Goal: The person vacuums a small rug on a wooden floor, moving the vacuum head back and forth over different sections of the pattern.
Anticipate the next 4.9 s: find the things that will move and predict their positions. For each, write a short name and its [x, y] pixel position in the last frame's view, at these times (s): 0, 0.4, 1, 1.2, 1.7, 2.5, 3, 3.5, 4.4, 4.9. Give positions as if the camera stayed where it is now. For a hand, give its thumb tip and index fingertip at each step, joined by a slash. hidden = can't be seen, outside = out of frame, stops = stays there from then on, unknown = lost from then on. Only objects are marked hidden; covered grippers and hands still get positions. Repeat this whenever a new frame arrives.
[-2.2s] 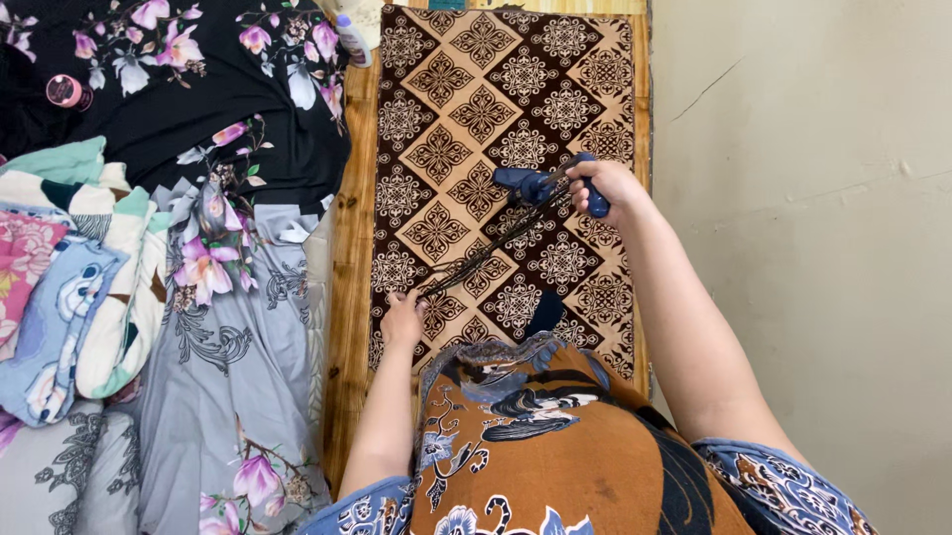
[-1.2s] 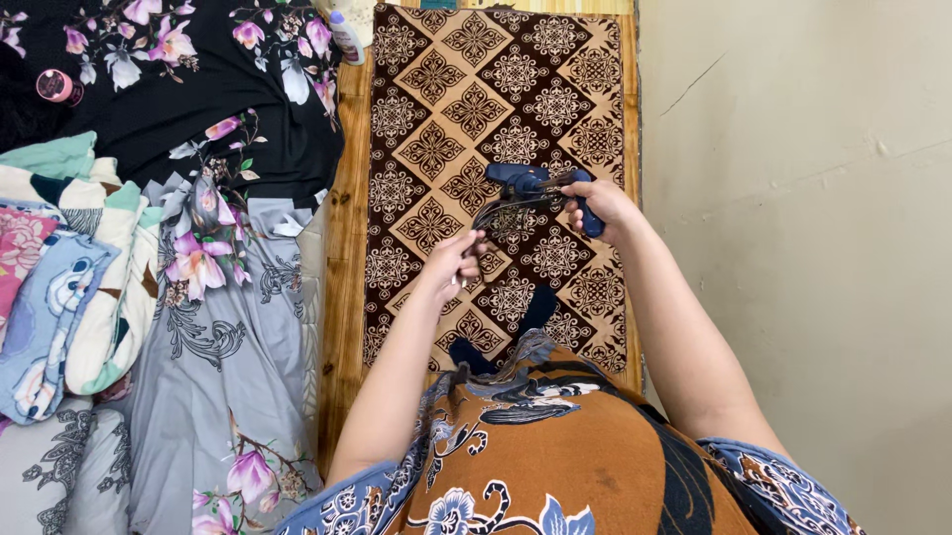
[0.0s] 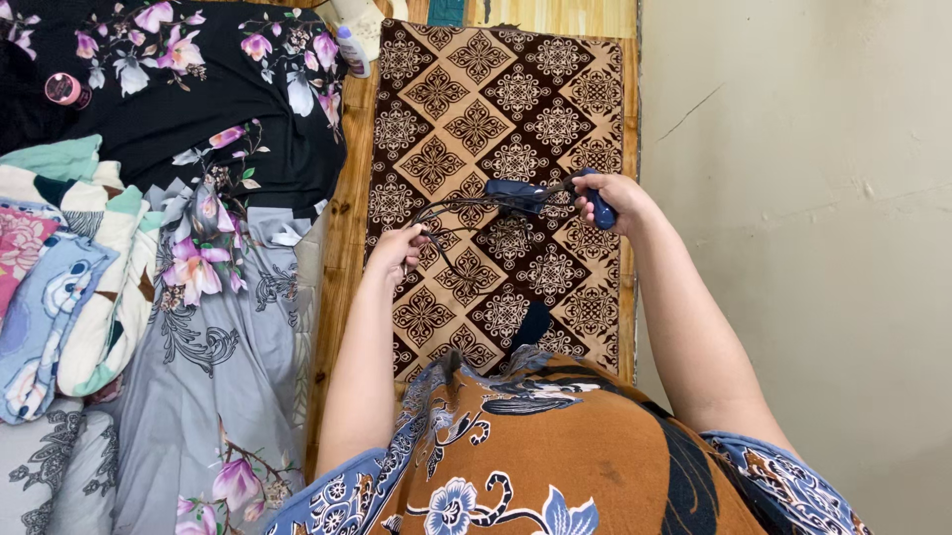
blue stick vacuum cleaner: [535, 198] [536, 199] [536, 202] [534, 200] [534, 197] [533, 198] [533, 196] [533, 211] [533, 186] [521, 117]
black vacuum power cord: [479, 204] [521, 222] [559, 227] [562, 225] [557, 210] [527, 216] [510, 226] [496, 250] [506, 271] [487, 217]
left hand: [420, 225]/[426, 230] [502, 221]/[507, 222] [569, 204]/[580, 205] [560, 194]/[564, 191] [549, 198]/[554, 202] [472, 220]/[478, 226] [459, 249]/[463, 263] [434, 274]/[431, 270] [435, 274]/[420, 288] [418, 252]/[413, 261]
right hand: [579, 181]/[580, 188] [572, 183]/[574, 190] [581, 187]/[578, 191] [577, 190]/[573, 203] [577, 187]/[582, 197] [573, 190]/[579, 199] [572, 192]/[580, 200] [565, 239]/[570, 248] [584, 295]/[598, 291] [566, 204]/[577, 204]

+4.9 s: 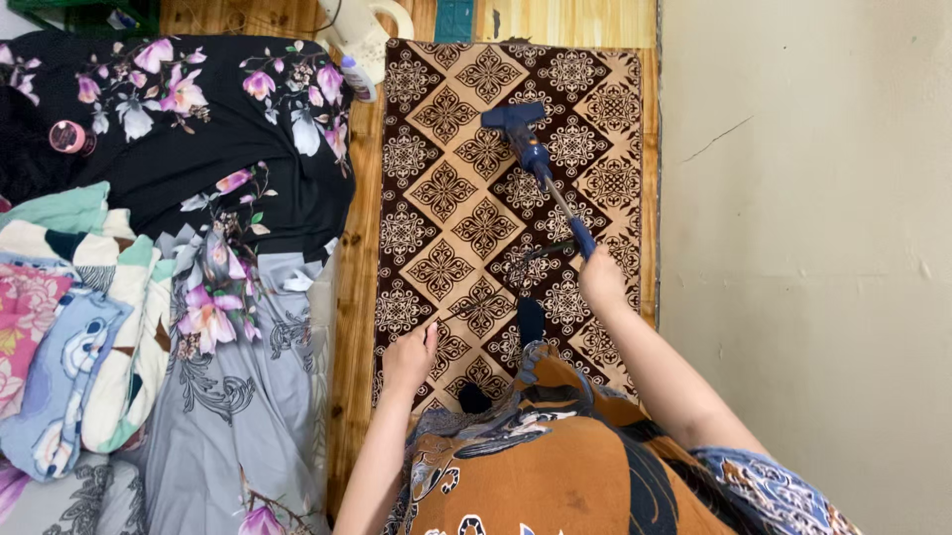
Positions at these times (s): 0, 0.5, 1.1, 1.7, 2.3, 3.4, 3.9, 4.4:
blue stick vacuum cleaner: [540, 166] [517, 98] [513, 111] [506, 207] [513, 240] [472, 120] [469, 119] [482, 187]
black vacuum power cord: [506, 281] [491, 221] [485, 227] [476, 305] [477, 343] [474, 250] [472, 255] [476, 299]
left hand: [434, 325]/[428, 329] [428, 286]/[422, 293] [425, 298]/[420, 308] [401, 360]/[397, 366] [393, 376]/[390, 378] [419, 329]/[415, 338] [422, 339]/[416, 349] [424, 364]/[414, 374]
right hand: [588, 260]/[600, 259] [558, 190]/[568, 188] [550, 212]/[561, 202] [545, 299]/[555, 291] [576, 326]/[582, 319] [539, 215]/[545, 202] [532, 209]/[538, 198] [537, 273]/[541, 270]

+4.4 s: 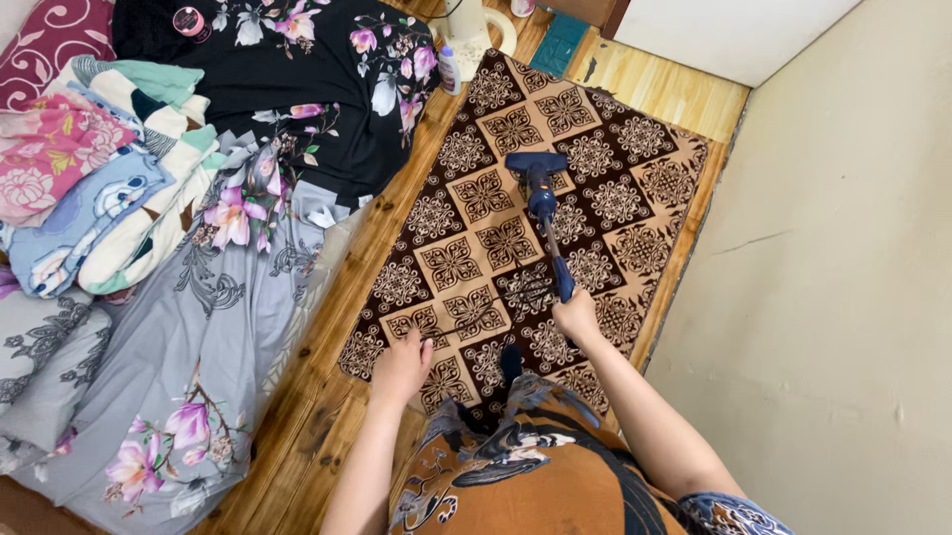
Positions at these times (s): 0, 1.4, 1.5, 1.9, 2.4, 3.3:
blue stick vacuum cleaner: [543, 208] [532, 274] stops
black vacuum power cord: [498, 302] [491, 361] stops
left hand: [430, 339]/[416, 345] [435, 372]/[420, 371] stops
right hand: [560, 303]/[564, 303] [564, 363]/[573, 356] [564, 366]/[572, 356] stops

